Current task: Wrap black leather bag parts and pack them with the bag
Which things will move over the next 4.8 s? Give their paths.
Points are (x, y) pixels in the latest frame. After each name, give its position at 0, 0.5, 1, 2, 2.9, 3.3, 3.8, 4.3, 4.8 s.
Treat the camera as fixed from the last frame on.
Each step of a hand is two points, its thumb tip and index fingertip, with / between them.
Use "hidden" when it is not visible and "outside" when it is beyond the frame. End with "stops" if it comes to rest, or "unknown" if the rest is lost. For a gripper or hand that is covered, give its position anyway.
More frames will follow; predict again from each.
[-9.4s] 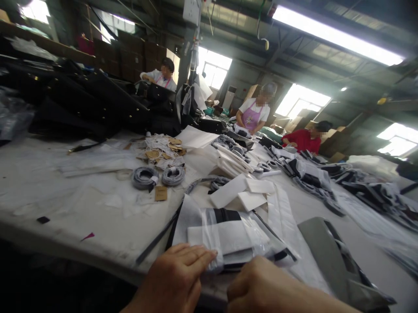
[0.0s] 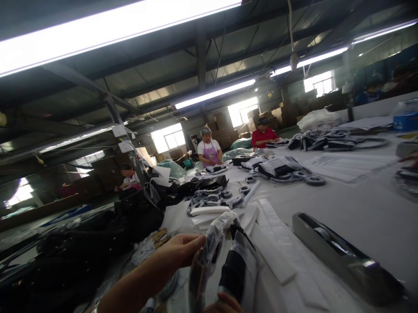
black leather bag with plastic-wrapped handles: (225, 265) (227, 263) (210, 270) (185, 264) (179, 283) (180, 276) (182, 282) (181, 289) (175, 296)
small white wrapping strip: hidden hidden hidden hidden hidden (225, 261) (210, 261) (187, 261) (161, 249)
left hand: (210, 236)/(216, 251) (217, 233)/(221, 247) (195, 244)/(200, 244) (179, 243)/(185, 244) (178, 243)/(185, 246) (172, 245)/(180, 245) (184, 247)/(186, 239) (182, 250)/(175, 232) (171, 251)/(175, 241)

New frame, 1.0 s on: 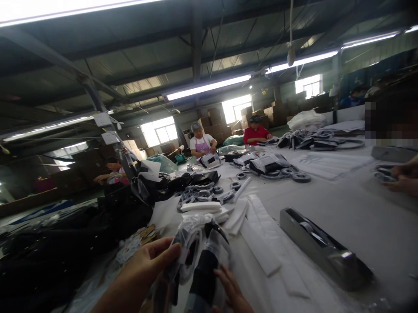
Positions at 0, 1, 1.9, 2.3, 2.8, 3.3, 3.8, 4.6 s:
black leather bag with plastic-wrapped handles: (199, 268) (172, 265) (165, 286) (166, 277) (168, 285) (167, 291) (159, 300) (175, 270)
small white wrapping strip: hidden hidden hidden (214, 257) (199, 259) (174, 261) (146, 250) (156, 262)
left hand: (183, 244)/(189, 243) (165, 242)/(173, 242) (165, 243)/(173, 245) (158, 245)/(168, 244) (172, 248)/(174, 237) (169, 249)/(162, 230) (156, 253)/(163, 240) (157, 259)/(153, 247)
right hand: (212, 305)/(215, 273) (218, 234)/(217, 230) unknown

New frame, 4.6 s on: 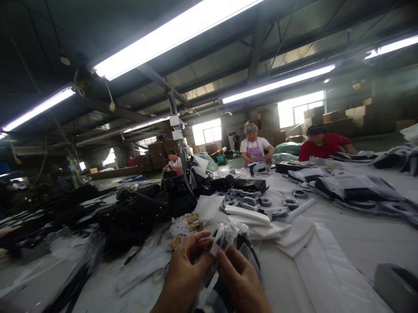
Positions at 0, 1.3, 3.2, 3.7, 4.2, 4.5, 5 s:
black leather bag with plastic-wrapped handles: (232, 265) (269, 287) hidden hidden (245, 283) (240, 268) (244, 271)
small white wrapping strip: (215, 250) hidden hidden hidden (228, 263) (225, 264) (228, 271)
piece of clear tape: hidden hidden outside outside outside (231, 269) hidden
left hand: (218, 247)/(211, 235) (210, 268)/(215, 240) unknown

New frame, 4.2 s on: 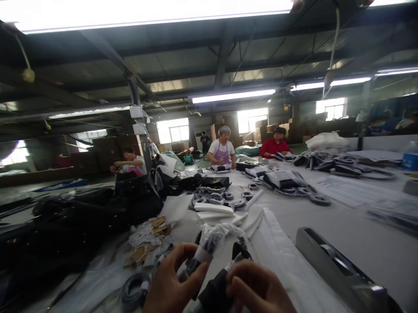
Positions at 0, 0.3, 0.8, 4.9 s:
black leather bag with plastic-wrapped handles: (219, 270) (206, 261) (210, 260) (231, 275)
piece of clear tape: (276, 277) (206, 261) hidden hidden
left hand: (207, 261)/(202, 257) (205, 266)/(200, 258) (206, 275)/(205, 265) (219, 280)/(221, 276)

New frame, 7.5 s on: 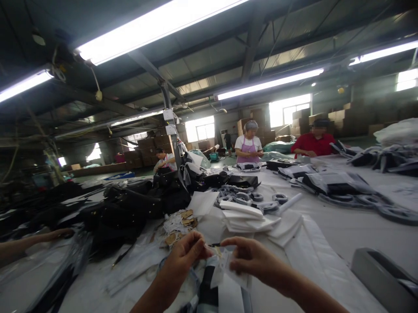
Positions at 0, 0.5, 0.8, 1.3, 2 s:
brown hang tag with small clear packet: (221, 263) (218, 276) (219, 286) (223, 276) hidden
left hand: (205, 238)/(206, 244) (212, 237)/(216, 233) (216, 239)/(218, 234) (211, 232)/(215, 229) outside
right hand: (228, 267)/(221, 249) (233, 265)/(221, 252) (224, 287)/(213, 264) (216, 273)/(210, 242) (197, 303)/outside

